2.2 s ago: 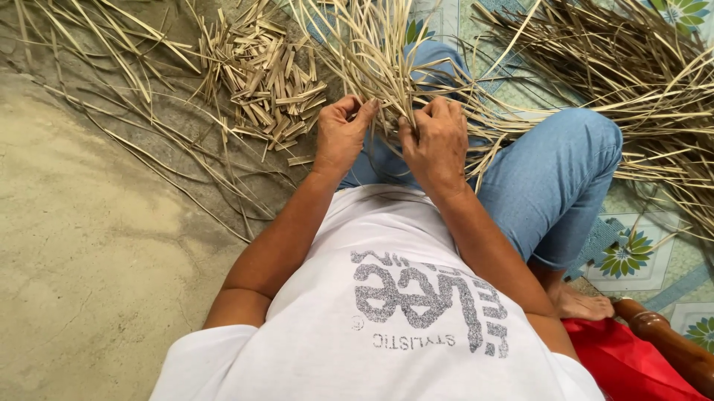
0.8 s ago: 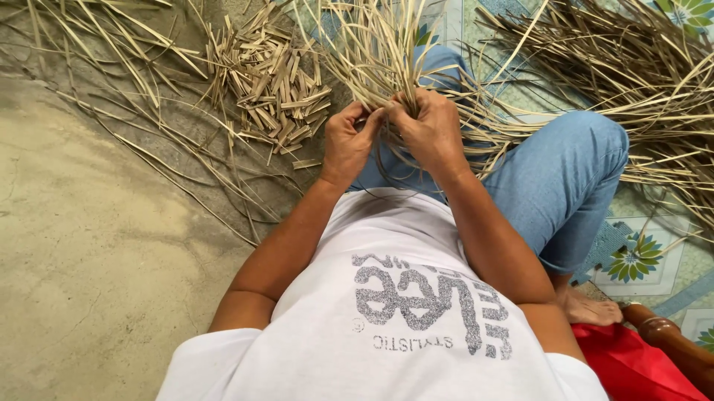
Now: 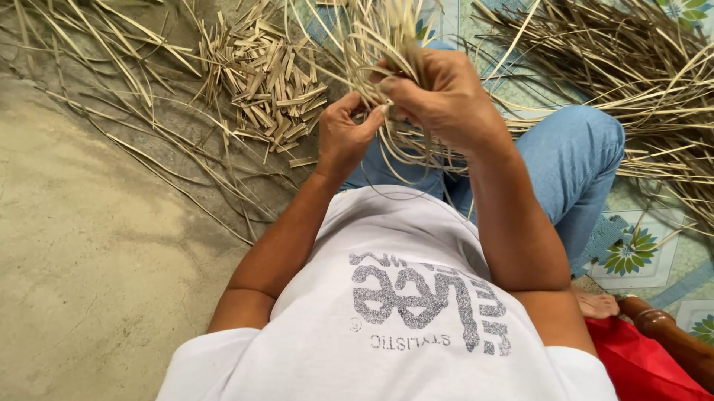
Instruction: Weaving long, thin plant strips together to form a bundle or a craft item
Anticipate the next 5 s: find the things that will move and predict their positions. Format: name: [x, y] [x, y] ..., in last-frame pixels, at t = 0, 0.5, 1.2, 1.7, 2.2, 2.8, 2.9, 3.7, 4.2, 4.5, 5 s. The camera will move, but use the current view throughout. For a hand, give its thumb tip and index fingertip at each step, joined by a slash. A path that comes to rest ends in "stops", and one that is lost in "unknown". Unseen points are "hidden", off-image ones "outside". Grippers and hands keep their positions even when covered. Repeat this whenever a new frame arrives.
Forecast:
partly woven bundle of pale plant strips: [388, 84] [377, 74] [388, 93] [393, 94] [395, 92] [393, 93] [392, 93] [388, 86] [384, 83] [382, 78] [381, 72]
left hand: [383, 110]/[383, 107] [376, 110]/[376, 96] [383, 102]/[377, 107] [386, 102]/[382, 98] [383, 107]/[379, 106] [382, 102]/[383, 106] [386, 102]/[386, 105] [386, 107]/[387, 112] [382, 109]/[377, 93] [383, 114]/[384, 101] [388, 118]/[390, 105]
right hand: [385, 87]/[377, 76] [373, 92]/[370, 86] [386, 133]/[388, 130] [395, 132]/[422, 109] [419, 124]/[408, 124] [400, 126]/[402, 125] [393, 135]/[398, 134] [380, 117]/[377, 120] [397, 102]/[387, 101] [381, 99]/[376, 91] [382, 96]/[382, 97]

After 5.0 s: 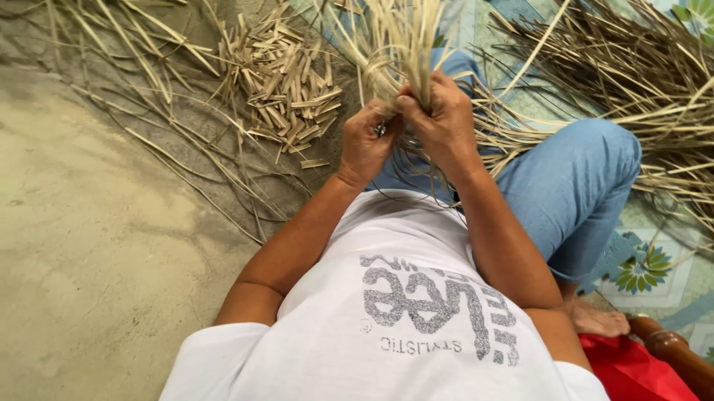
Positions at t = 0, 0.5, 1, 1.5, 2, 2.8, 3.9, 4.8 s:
partly woven bundle of pale plant strips: [399, 78] [398, 88] [406, 91] [409, 95] [414, 94] [412, 92] [403, 92] [397, 85]
left hand: [404, 123]/[407, 111] [396, 113]/[388, 112] [392, 107]/[388, 111] [398, 101]/[396, 117] [405, 111]/[405, 120] [405, 116]/[402, 116] [401, 113]/[401, 116] [405, 114]/[404, 109]
right hand: [399, 102]/[399, 102] [399, 133]/[403, 127] [420, 120]/[429, 98] [414, 137]/[416, 137] [420, 134]/[419, 134] [422, 137]/[426, 140] [419, 139]/[421, 141] [405, 106]/[402, 113]

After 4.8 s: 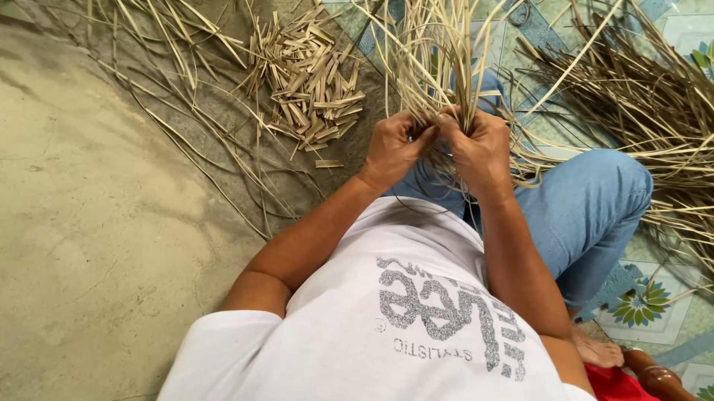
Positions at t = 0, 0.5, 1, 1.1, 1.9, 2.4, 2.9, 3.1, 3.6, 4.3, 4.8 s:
partly woven bundle of pale plant strips: [435, 98] [437, 93] [442, 103] [446, 103] [448, 113] [447, 118] [465, 109] [456, 112] [457, 111] [446, 115] [437, 108]
left hand: [439, 127]/[437, 122] [432, 134]/[430, 125] [438, 136]/[437, 132] [438, 135]/[434, 131] [439, 151]/[430, 136] [410, 169]/[379, 140] [438, 182]/[419, 193] [450, 203]/[425, 211] [401, 137]/[384, 114] [431, 131]/[429, 135] [436, 138]/[429, 140]
right hand: [441, 120]/[437, 126] [448, 130]/[442, 127] [440, 145]/[440, 139] [434, 157]/[437, 152] [458, 140]/[459, 141] [477, 126]/[467, 130] [480, 131]/[469, 137] [460, 142]/[456, 144] [468, 136]/[466, 140] [451, 153]/[453, 153] [437, 155]/[444, 162]

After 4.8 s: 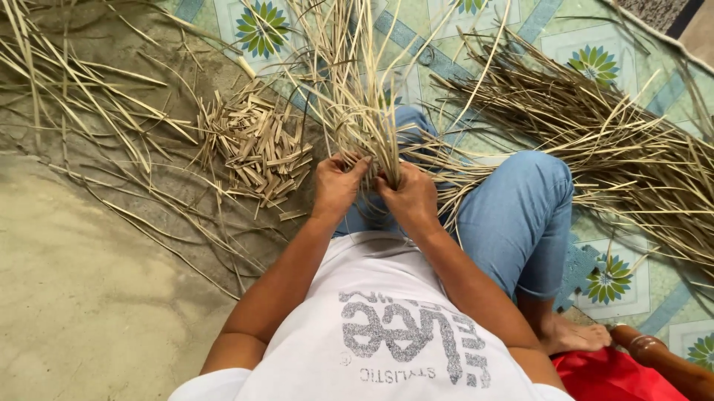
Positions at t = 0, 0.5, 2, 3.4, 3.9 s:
right hand: [377, 177]/[385, 181] [376, 177]/[391, 173] [380, 152]/[381, 155] [380, 177]/[382, 176] [383, 182]/[387, 189]

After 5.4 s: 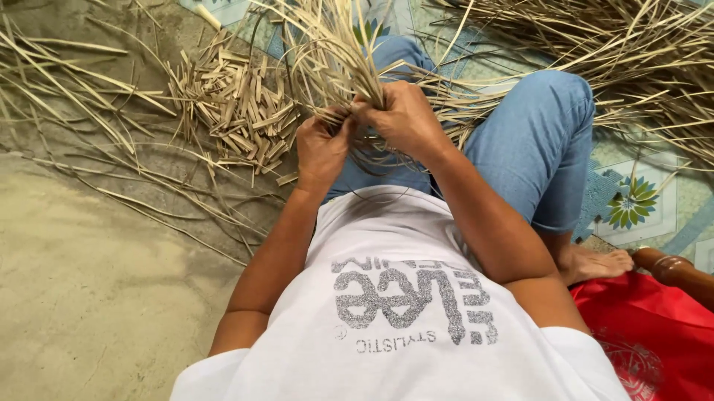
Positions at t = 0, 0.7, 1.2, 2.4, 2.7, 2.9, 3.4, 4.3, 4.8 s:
partly woven bundle of pale plant strips: [348, 95] [354, 78] [364, 83] [370, 96] [362, 101] [351, 100] [344, 102] [352, 96] [347, 95]
left hand: [357, 119]/[356, 121] [370, 120]/[367, 109] [368, 124]/[370, 114] [347, 105]/[343, 131] [341, 143]/[330, 138] [288, 136]/[284, 138] [315, 151]/[318, 143] [342, 118]/[337, 120] [340, 118]/[343, 119]
right hand: [353, 112]/[357, 121] [364, 106]/[376, 111] [379, 122]/[378, 115] [382, 122]/[386, 118] [369, 133]/[381, 135] [368, 137]/[377, 132] [364, 143]/[372, 135] [379, 121]/[372, 117] [363, 129]/[365, 129]

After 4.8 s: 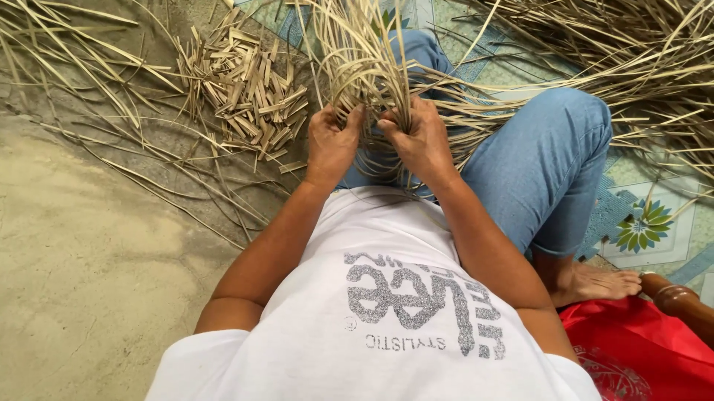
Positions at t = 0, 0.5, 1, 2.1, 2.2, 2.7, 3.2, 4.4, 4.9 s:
partly woven bundle of pale plant strips: [368, 87] [374, 87] [381, 89] [382, 93] [392, 90] [381, 86] [378, 85] [392, 103] [411, 94]
left hand: [358, 109]/[360, 111] [376, 107]/[374, 114] [380, 109]/[370, 115] [378, 115]/[374, 111] [377, 114]/[376, 111] [379, 112]/[374, 106] [385, 115]/[378, 114] [347, 17]/[351, 16] [427, 26]/[431, 19]
right hand: [380, 123]/[381, 124] [377, 116]/[386, 128] [376, 121]/[381, 115] [379, 139]/[386, 130] [403, 115]/[417, 100] [392, 134]/[390, 133] [385, 110]/[383, 103] [391, 147]/[394, 149] [392, 149]/[394, 152]

